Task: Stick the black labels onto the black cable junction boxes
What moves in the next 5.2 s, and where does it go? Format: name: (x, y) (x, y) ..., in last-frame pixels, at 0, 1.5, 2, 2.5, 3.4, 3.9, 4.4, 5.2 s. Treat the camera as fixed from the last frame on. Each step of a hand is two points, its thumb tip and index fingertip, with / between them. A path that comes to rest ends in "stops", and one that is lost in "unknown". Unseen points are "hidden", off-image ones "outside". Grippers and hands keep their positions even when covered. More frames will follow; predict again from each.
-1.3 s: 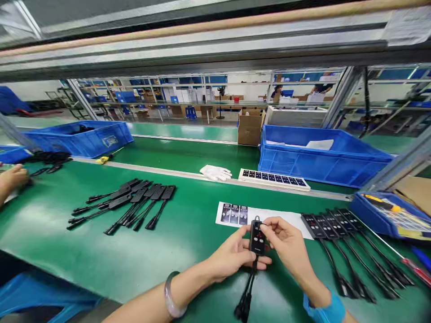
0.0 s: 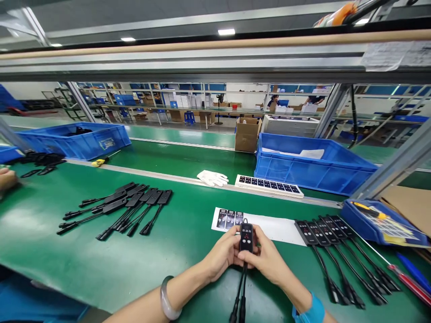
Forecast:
black cable junction box: (246, 240) (293, 229) stops
black cable junction box: (164, 197) (164, 197) (186, 197) (205, 196) (254, 243) stops
black label: (246, 238) (292, 228) stops
black label: (238, 219) (238, 220) (252, 222) (272, 224) (255, 244) stops
left hand: (245, 236)/(250, 233) (215, 229)/(226, 229) unknown
right hand: (240, 253)/(243, 228) (241, 213)/(239, 213) unknown

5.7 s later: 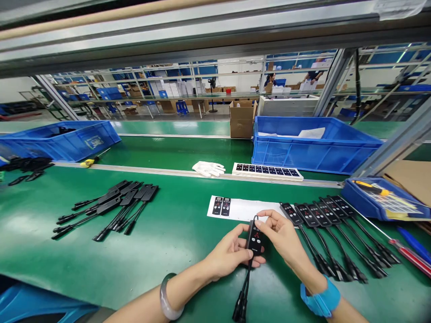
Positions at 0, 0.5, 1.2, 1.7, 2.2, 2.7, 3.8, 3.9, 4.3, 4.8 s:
black cable junction box: (255, 238) (249, 238) (246, 234) (269, 215) (287, 215) stops
black cable junction box: (150, 193) (150, 193) (150, 193) (150, 193) (150, 193) (150, 193) (238, 224) (243, 229) (249, 236) (250, 238)
black label: (255, 237) (251, 235) (248, 230) (269, 212) (287, 211) stops
black label: (226, 206) (226, 206) (226, 206) (226, 206) (226, 206) (222, 214) (255, 227) (254, 230) (251, 235) (252, 237)
left hand: (262, 254)/(256, 236) (250, 230)/(250, 234) (251, 230)/(249, 229) (251, 244)/(255, 223) (246, 240)/(248, 225) (205, 212)/(212, 202) (246, 231)/(244, 223) (251, 246)/(249, 227) (257, 259)/(255, 231) (258, 256)/(257, 232)
right hand: (257, 219)/(257, 216) (244, 235)/(245, 218) (250, 231)/(245, 215) (273, 221)/(272, 209) (248, 208)/(243, 203) (230, 208)/(229, 212) (263, 217)/(263, 219) (262, 218)/(262, 221) (256, 224)/(257, 226) (255, 224)/(257, 226)

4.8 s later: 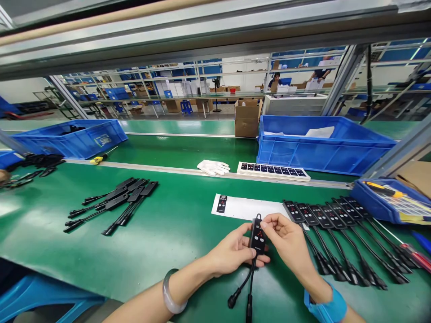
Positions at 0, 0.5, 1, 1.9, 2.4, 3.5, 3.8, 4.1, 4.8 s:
black cable junction box: (258, 236) (258, 237) (252, 232) (266, 215) (280, 209) stops
black cable junction box: (150, 188) (150, 188) (150, 188) (150, 188) (150, 188) (150, 188) (147, 190) (183, 194) (248, 228)
black label: (259, 236) (259, 236) (252, 230) (265, 212) (281, 209) stops
black label: (222, 204) (222, 204) (222, 204) (222, 204) (222, 204) (235, 201) (256, 214) (258, 213) (264, 226)
left hand: (265, 255)/(263, 231) (265, 254)/(262, 233) (250, 228)/(256, 228) (254, 228)/(255, 213) (258, 250)/(257, 218) (236, 221)/(237, 201) (163, 189)/(152, 181) (182, 196)/(182, 191) (256, 245)/(252, 221)
right hand: (262, 223)/(263, 225) (261, 223)/(263, 223) (249, 235)/(251, 217) (266, 221)/(265, 205) (241, 204)/(237, 200) (245, 197)/(245, 198) (267, 213)/(267, 213) (268, 213)/(268, 213) (271, 215)/(272, 219)

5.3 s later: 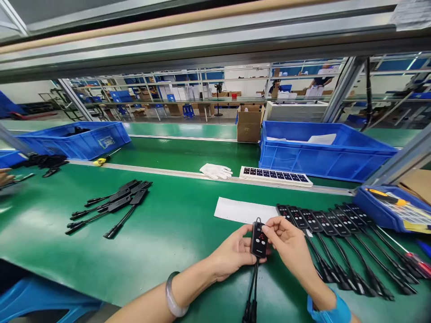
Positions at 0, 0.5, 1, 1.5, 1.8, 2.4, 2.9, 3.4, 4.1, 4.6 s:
black cable junction box: (259, 240) (260, 240) (262, 241) (255, 235) (254, 237) (269, 219) (273, 221) stops
black label: (260, 239) (261, 239) (262, 240) (255, 233) (254, 233) (268, 217) (273, 219) stops
white label backing sheet: (259, 213) (259, 213) (259, 213) (259, 213) (259, 213) (259, 213) (259, 213) (259, 213) (249, 228) (291, 129)
left hand: (263, 263)/(262, 232) (266, 260)/(263, 233) (267, 262)/(265, 234) (252, 228)/(257, 227) (259, 234)/(258, 229) (255, 237)/(258, 218) (267, 294)/(277, 256) (264, 273)/(275, 254) (264, 261)/(273, 251) (265, 272)/(273, 252)
right hand: (263, 227)/(266, 230) (263, 227)/(265, 229) (263, 226)/(268, 218) (248, 250)/(250, 217) (256, 233)/(248, 220) (269, 226)/(266, 207) (265, 219)/(258, 211) (257, 213)/(248, 200) (254, 228)/(249, 218) (300, 123)/(300, 117)

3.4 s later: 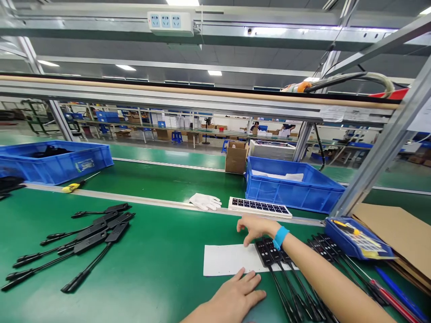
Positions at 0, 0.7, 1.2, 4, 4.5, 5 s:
white label backing sheet: (246, 258) (240, 265) (271, 170) (263, 190) stops
black cable junction box: hidden hidden hidden (314, 253) (314, 253) (302, 252)
left hand: (259, 320)/(267, 294) (258, 305)/(265, 291) (259, 320)/(266, 293) unknown
right hand: (248, 248)/(238, 233) (245, 265)/(240, 253) (278, 166)/(277, 160) (297, 292)/(291, 284) (304, 288)/(299, 289) (322, 273)/(309, 254)

